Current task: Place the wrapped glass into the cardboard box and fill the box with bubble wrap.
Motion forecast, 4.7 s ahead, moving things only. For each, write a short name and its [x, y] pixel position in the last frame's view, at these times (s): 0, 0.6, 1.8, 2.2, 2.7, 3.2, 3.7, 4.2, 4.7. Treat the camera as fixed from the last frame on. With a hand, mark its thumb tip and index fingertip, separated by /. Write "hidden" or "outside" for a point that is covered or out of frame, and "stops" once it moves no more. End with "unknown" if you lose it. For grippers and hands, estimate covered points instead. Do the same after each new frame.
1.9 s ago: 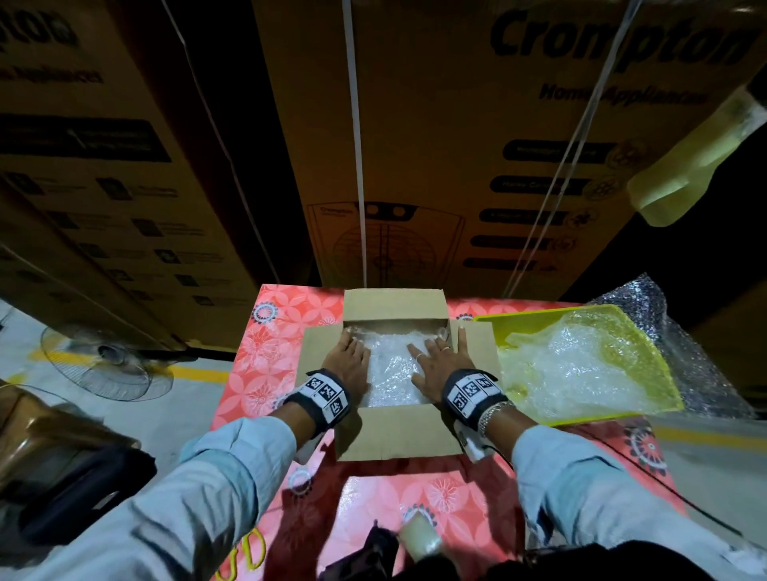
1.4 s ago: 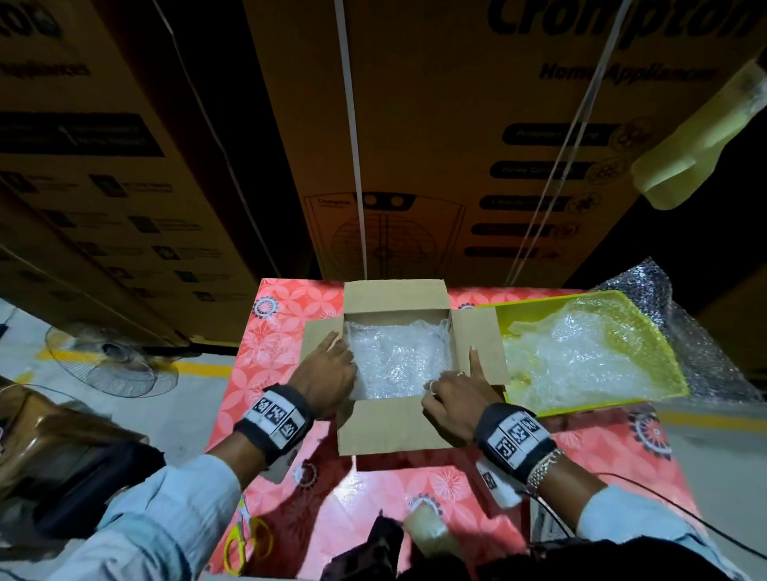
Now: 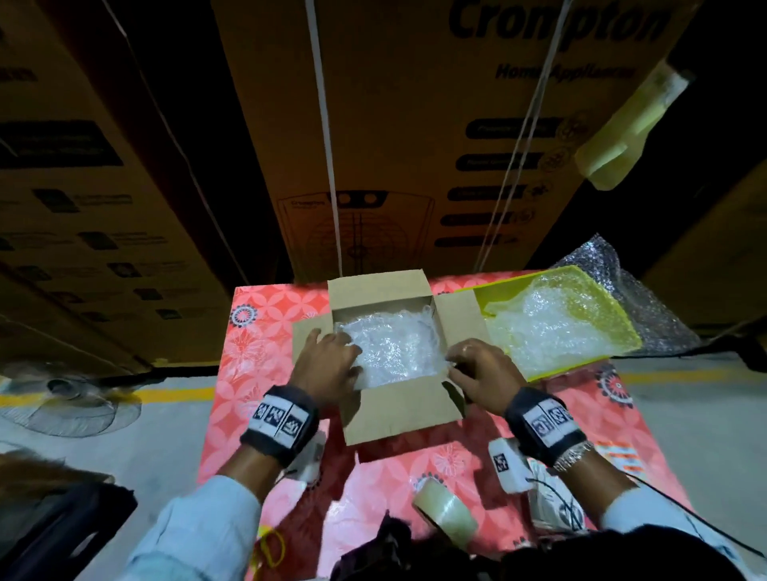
bubble wrap sheet: [605, 300] [582, 293] [577, 319] [481, 351] [406, 389] [390, 340] [390, 350] stops
left hand: [359, 366]/[358, 348] [518, 339]/[513, 313] [552, 319]/[528, 319] [449, 332]/[407, 276] [371, 382]/[365, 332] [354, 351]/[345, 295] [378, 371]/[367, 354] [368, 357]/[363, 344] [383, 364]/[375, 324]
right hand: [449, 370]/[448, 363] [625, 315]/[627, 312] [647, 282]/[647, 284] [549, 312]/[554, 271] [479, 381]/[460, 337] [453, 321]/[430, 308] [412, 369]/[417, 360] [417, 356]/[426, 353] [407, 343]/[404, 322]

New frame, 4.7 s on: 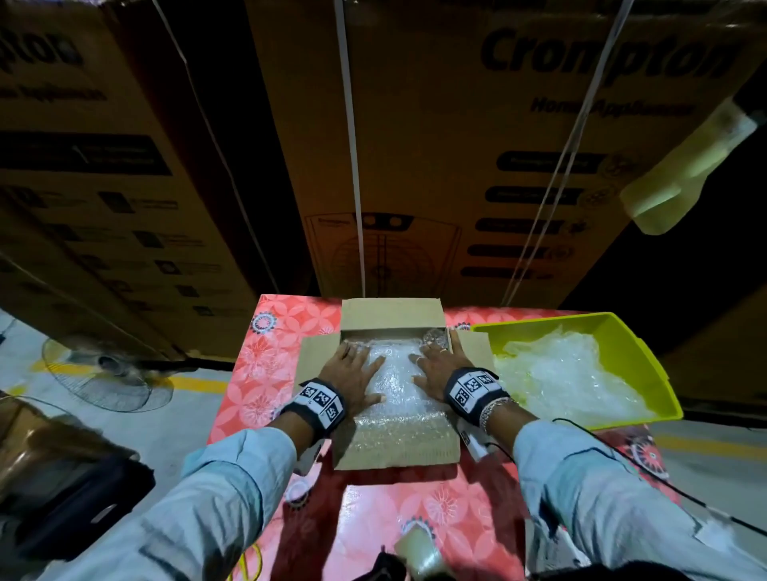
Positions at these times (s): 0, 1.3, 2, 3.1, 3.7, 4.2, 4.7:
left hand: [385, 392]/[383, 350] [347, 412]/[354, 416] [366, 390]/[364, 343] [377, 391]/[374, 354] [370, 401]/[367, 382] [385, 425]/[346, 421] [366, 395]/[362, 355]
right hand: [412, 374]/[413, 351] [430, 413]/[436, 419] [440, 395]/[431, 353] [430, 387]/[427, 367] [428, 400]/[430, 380] [416, 413]/[443, 421] [423, 392]/[438, 379]

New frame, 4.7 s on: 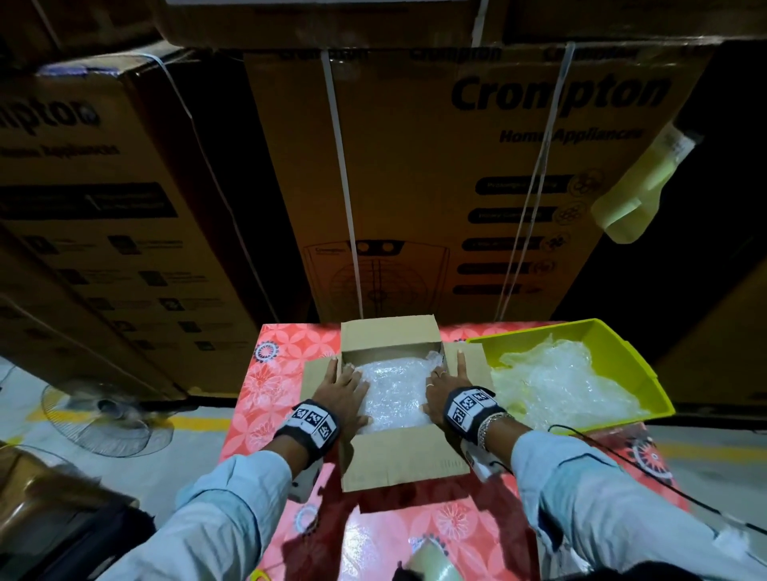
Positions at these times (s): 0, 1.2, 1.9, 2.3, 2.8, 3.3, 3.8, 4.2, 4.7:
bubble wrap sheet: [561, 383] [561, 383] [561, 383] [587, 382] [618, 377] [612, 358] [639, 360] [634, 353] [566, 360]
left hand: [370, 413]/[364, 375] [459, 427]/[457, 403] [537, 445]/[536, 419] [561, 415]/[550, 393] [565, 380]/[562, 390] [545, 321]/[542, 326] [560, 313]/[549, 334] [574, 317]/[577, 322] [549, 374]/[535, 359]
right hand: [424, 406]/[438, 393] [569, 416]/[570, 420] [609, 387]/[609, 377] [637, 354]/[650, 360] [674, 339]/[669, 331] [682, 318]/[672, 325] [701, 285]/[682, 314] [658, 344]/[654, 346] [623, 316]/[563, 341]

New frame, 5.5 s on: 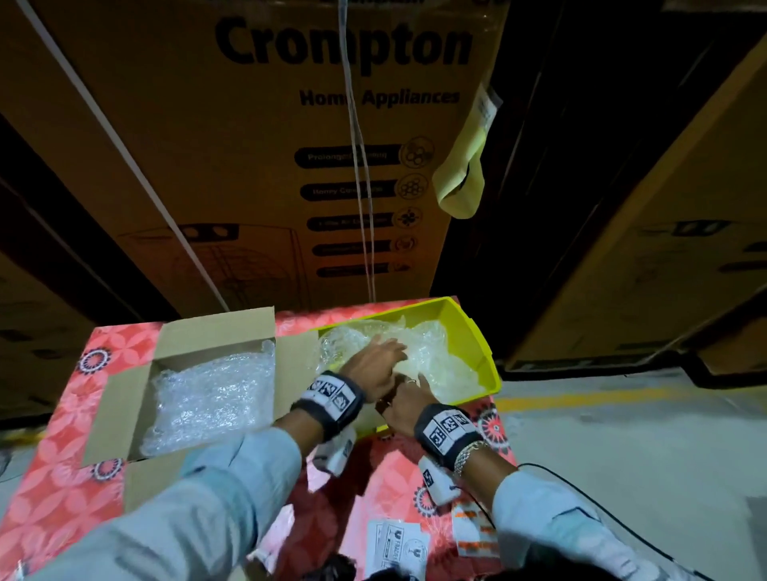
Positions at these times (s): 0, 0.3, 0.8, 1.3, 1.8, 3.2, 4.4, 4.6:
bubble wrap sheet: [366, 347] [373, 372] [361, 375] [417, 371] stops
bubble wrap sheet: [439, 359] [439, 359] [428, 337] [434, 331] [379, 365] [106, 460] [184, 370] [191, 390]
left hand: [379, 373]/[400, 360] [361, 377]/[366, 349] [367, 398]/[361, 377] [407, 345]/[393, 290] [344, 344]/[334, 350] [96, 384]/[51, 319] [140, 423]/[138, 409] [150, 423]/[143, 397]
right hand: [381, 402]/[378, 389] [442, 379]/[438, 365] [483, 298]/[480, 297] [477, 243]/[467, 239] [446, 286]/[434, 278] [200, 371]/[169, 395] [253, 382]/[263, 331] [259, 393]/[266, 352]

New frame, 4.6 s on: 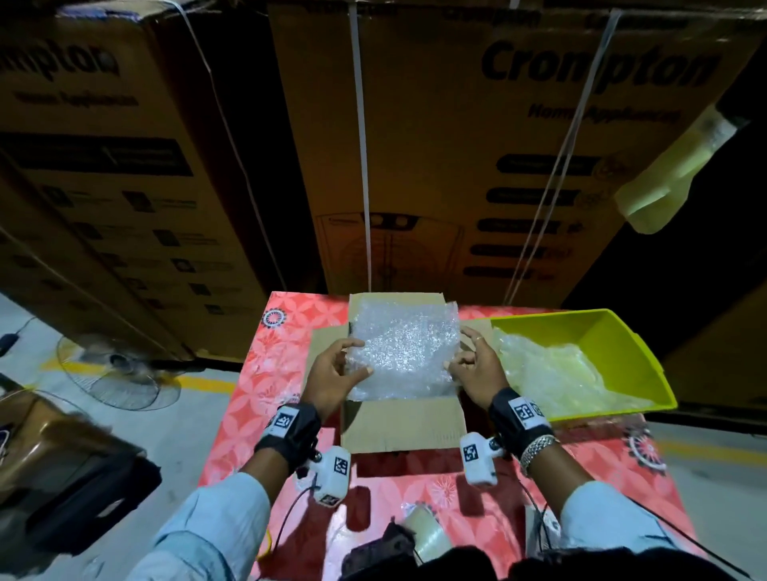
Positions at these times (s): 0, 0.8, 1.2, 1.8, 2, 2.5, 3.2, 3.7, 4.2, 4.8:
small cardboard box: [401, 383] [401, 383] [401, 383] [401, 383] [401, 383] [401, 383] [401, 383] [401, 383] [385, 372] [334, 397]
bubble wrap sheet: [404, 350] [402, 346] [399, 355] [398, 348] [398, 348] [398, 354] [394, 356] [394, 358] [353, 369] [353, 369]
left hand: [369, 371]/[364, 349] [377, 369]/[377, 340] [388, 385]/[382, 339] [380, 392]/[378, 356] [386, 396]/[388, 362] [389, 424]/[385, 393] [381, 350]/[369, 306] [378, 362]/[370, 335] [345, 352]/[347, 320] [316, 415]/[303, 395]
right hand: [449, 365]/[456, 330] [441, 378]/[443, 364] [427, 368]/[433, 344] [423, 393]/[425, 368] [429, 418]/[430, 397] [412, 415]/[430, 387] [418, 351]/[429, 308] [414, 357]/[430, 334] [428, 412]/[430, 376] [409, 400]/[417, 364]

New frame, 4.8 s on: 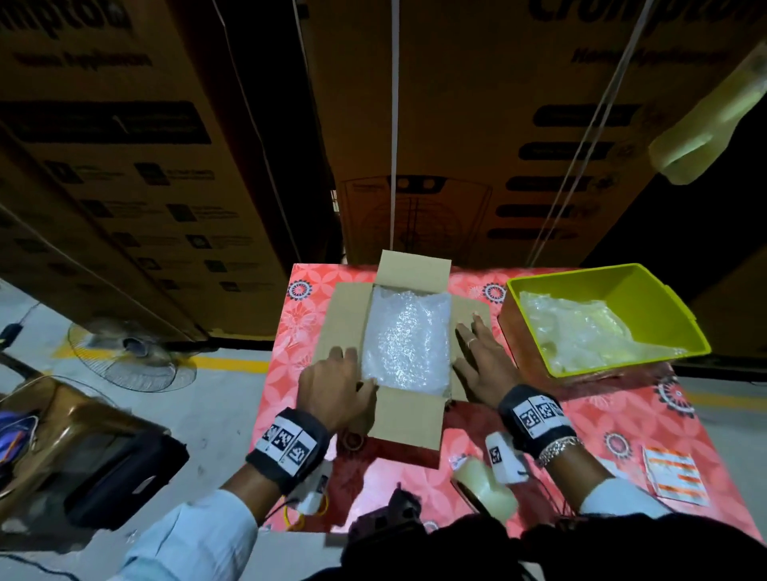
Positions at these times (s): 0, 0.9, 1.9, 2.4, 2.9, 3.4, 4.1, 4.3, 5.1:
small cardboard box: [406, 353] [410, 340] [408, 349] [410, 351] [403, 350] [407, 349] [414, 348] [417, 347] [426, 353]
left hand: [371, 376]/[355, 358] [398, 360]/[370, 309] [381, 305]/[386, 306] [400, 371]/[392, 318] [358, 340]/[323, 310] [393, 375]/[389, 339] [411, 380]/[396, 337] [410, 376]/[397, 335] [411, 420]/[400, 381]
right hand: [457, 359]/[461, 324] [485, 364]/[491, 328] [436, 375]/[442, 343] [469, 352]/[492, 319] [435, 372]/[425, 345] [432, 373]/[431, 341] [437, 375]/[439, 340] [438, 375]/[436, 342] [482, 408]/[467, 380]

